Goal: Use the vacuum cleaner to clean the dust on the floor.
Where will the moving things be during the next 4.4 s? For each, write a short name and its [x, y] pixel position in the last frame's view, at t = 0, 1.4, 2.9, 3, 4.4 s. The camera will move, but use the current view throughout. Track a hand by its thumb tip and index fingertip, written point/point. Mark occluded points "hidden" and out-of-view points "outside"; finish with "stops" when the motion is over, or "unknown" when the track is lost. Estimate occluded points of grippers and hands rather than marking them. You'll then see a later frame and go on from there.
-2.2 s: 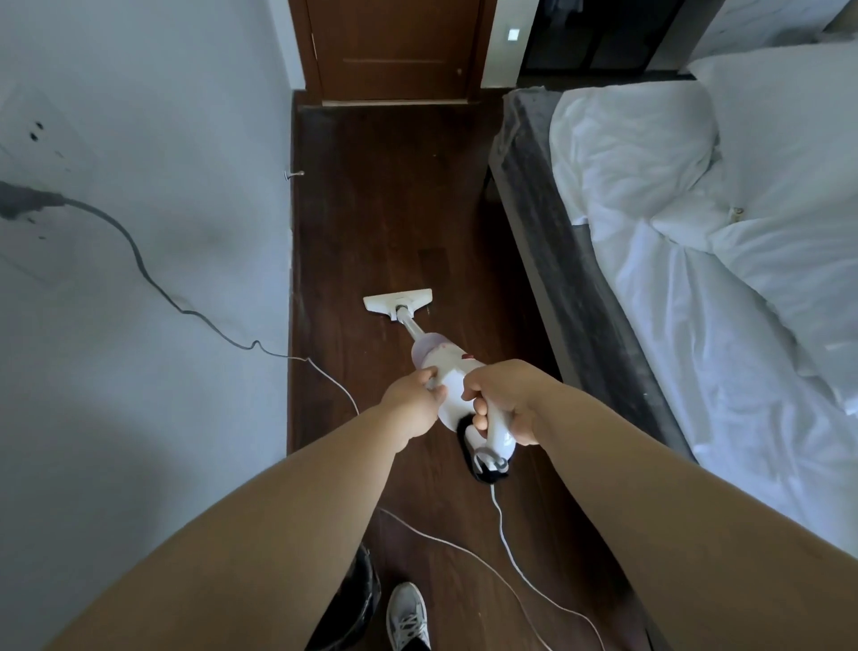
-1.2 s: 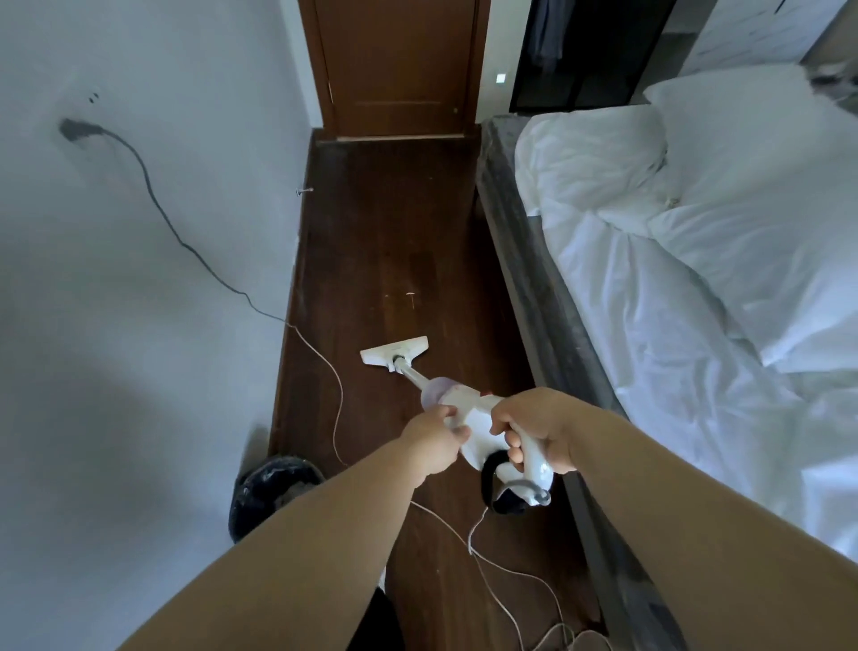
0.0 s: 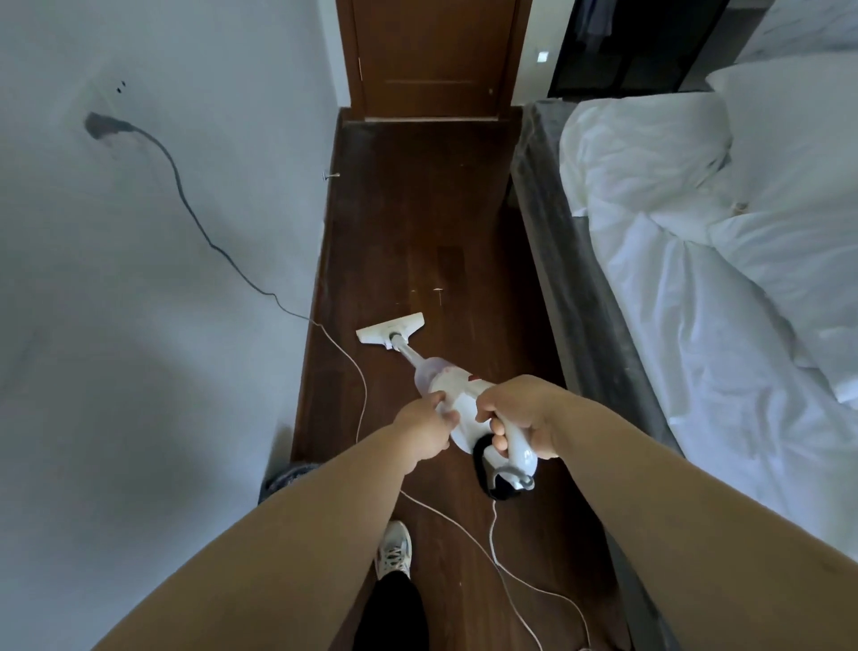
white corded stick vacuum cleaner: [454, 387] [473, 329] [469, 241] [469, 242] [691, 449]
left hand: [454, 412]/[443, 393] [471, 350]/[463, 340] [462, 268]/[458, 263] [462, 267]/[457, 261] [664, 462]/[643, 442]
right hand: [485, 416]/[480, 415] [500, 344]/[489, 341] [479, 249]/[478, 246] [479, 248]/[477, 246] [749, 492]/[746, 488]

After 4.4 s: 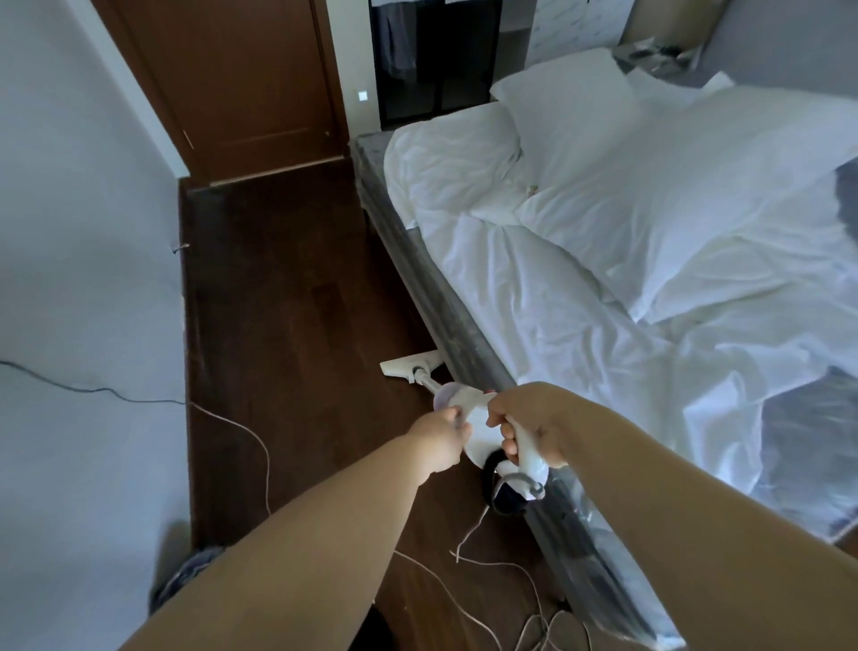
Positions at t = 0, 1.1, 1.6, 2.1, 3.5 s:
white corded stick vacuum cleaner: [471, 405] [354, 287] [347, 336] [441, 506] [296, 581]
left hand: [466, 424]/[457, 412] [363, 308]/[354, 308] [364, 354]/[353, 354] [458, 518]/[433, 501] [318, 583]/[309, 563]
right hand: [496, 426]/[491, 424] [369, 296]/[364, 293] [375, 345]/[370, 342] [494, 544]/[497, 554] [322, 634]/[308, 649]

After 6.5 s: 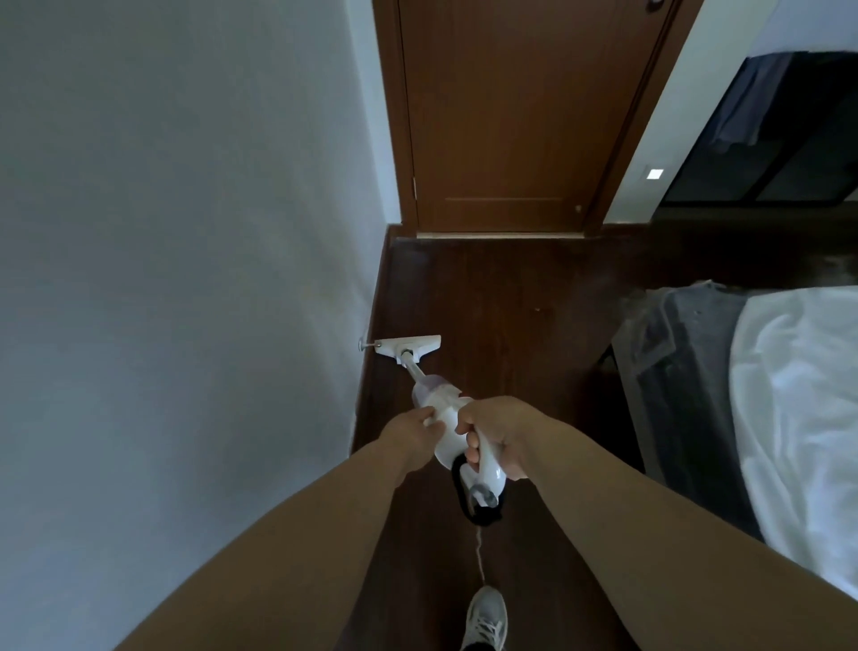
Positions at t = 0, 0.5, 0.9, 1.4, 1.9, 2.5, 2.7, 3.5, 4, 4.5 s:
white corded stick vacuum cleaner: [445, 403] [448, 271] [441, 194] [435, 198] [467, 211] [584, 310] [602, 324] [562, 208] [588, 164] [616, 130]
right hand: [464, 431]/[453, 427] [466, 279]/[460, 278] [456, 208]/[451, 207] [442, 198]/[439, 194] [484, 208]/[475, 209] [610, 317]/[602, 309] [620, 332]/[614, 326] [569, 203]/[566, 200] [593, 153]/[592, 150] [628, 112]/[629, 111]

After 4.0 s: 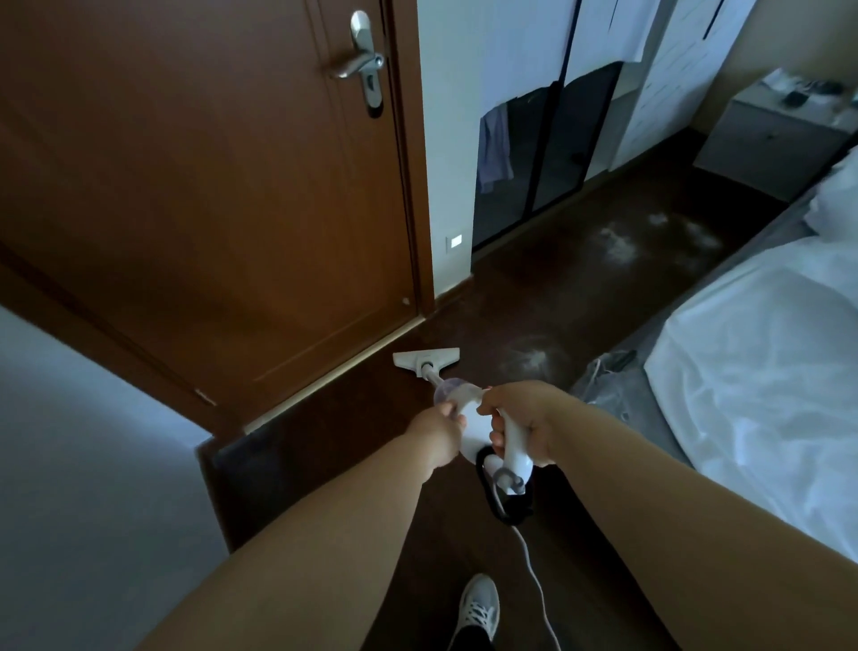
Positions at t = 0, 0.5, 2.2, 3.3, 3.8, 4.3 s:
white corded stick vacuum cleaner: [466, 401] [465, 326] [428, 281] [453, 245] [395, 294] [370, 321]
left hand: [458, 417]/[454, 403] [467, 338]/[461, 337] [434, 294]/[443, 300] [447, 263]/[459, 267] [395, 312]/[413, 313] [374, 341]/[395, 343]
right hand: [483, 417]/[479, 413] [481, 323]/[482, 322] [413, 262]/[409, 264] [433, 227]/[438, 244] [376, 285]/[375, 289] [349, 319]/[340, 315]

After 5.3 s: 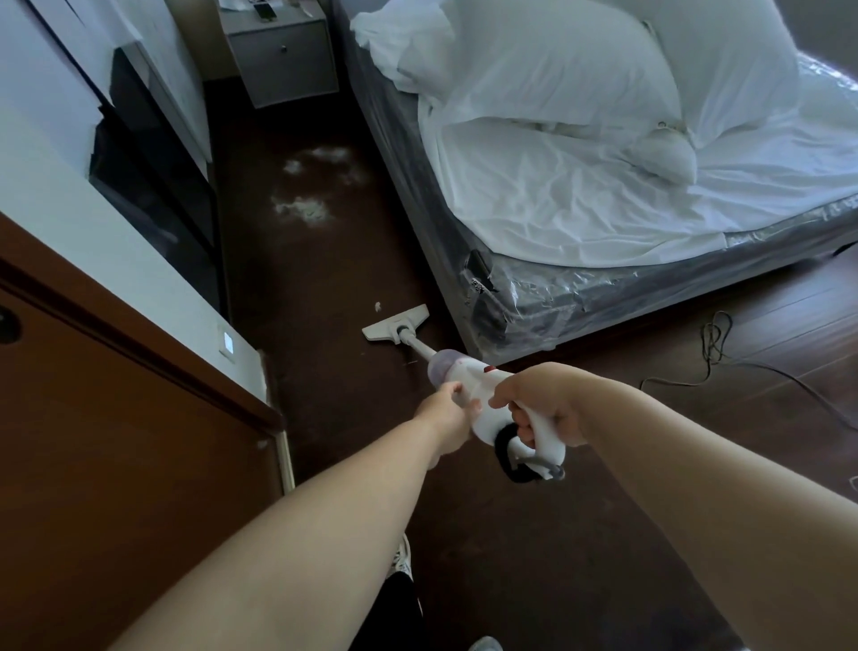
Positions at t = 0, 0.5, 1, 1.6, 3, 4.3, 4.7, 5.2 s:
white corded stick vacuum cleaner: [469, 377] [428, 338] [403, 325] [392, 333] [463, 499] [482, 473] [474, 453] [478, 423]
left hand: [481, 402]/[462, 388] [434, 363]/[422, 351] [407, 355]/[400, 342] [404, 355]/[394, 345] [461, 489]/[444, 464] [487, 472]/[472, 446] [478, 449]/[462, 425] [483, 426]/[465, 407]
right hand: [493, 403]/[503, 409] [439, 360]/[452, 361] [408, 347]/[419, 351] [400, 349]/[407, 352] [480, 503]/[485, 515] [501, 486]/[508, 508] [487, 464]/[484, 477] [490, 440]/[490, 451]

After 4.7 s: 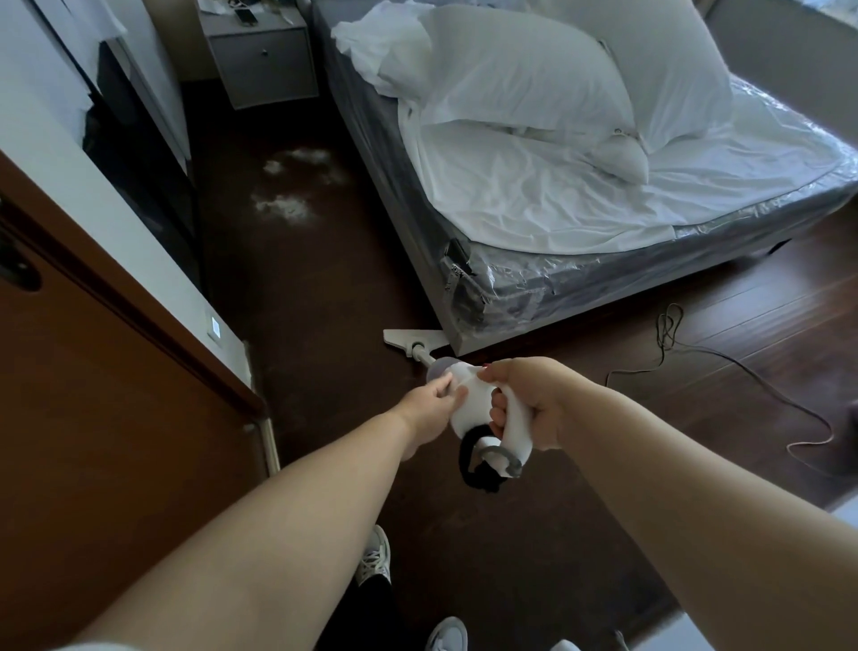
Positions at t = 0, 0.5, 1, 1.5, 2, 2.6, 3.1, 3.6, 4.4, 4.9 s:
white corded stick vacuum cleaner: [464, 381] [466, 359] [526, 412] [528, 408] [567, 429] [473, 396] [403, 327] [356, 272] [324, 189] [296, 164]
left hand: [467, 383]/[451, 371] [471, 366]/[453, 358] [544, 415]/[520, 408] [540, 415]/[507, 398] [580, 429]/[535, 407] [486, 412]/[465, 405] [411, 355]/[403, 350] [362, 299]/[358, 295] [326, 217]/[319, 220] [301, 189]/[295, 193]
right hand: [477, 378]/[475, 387] [478, 362]/[479, 372] [568, 411]/[571, 419] [571, 413]/[587, 417] [630, 424]/[653, 427] [507, 422]/[515, 424] [420, 352]/[423, 350] [362, 284]/[365, 284] [314, 181]/[328, 194] [287, 153]/[297, 162]

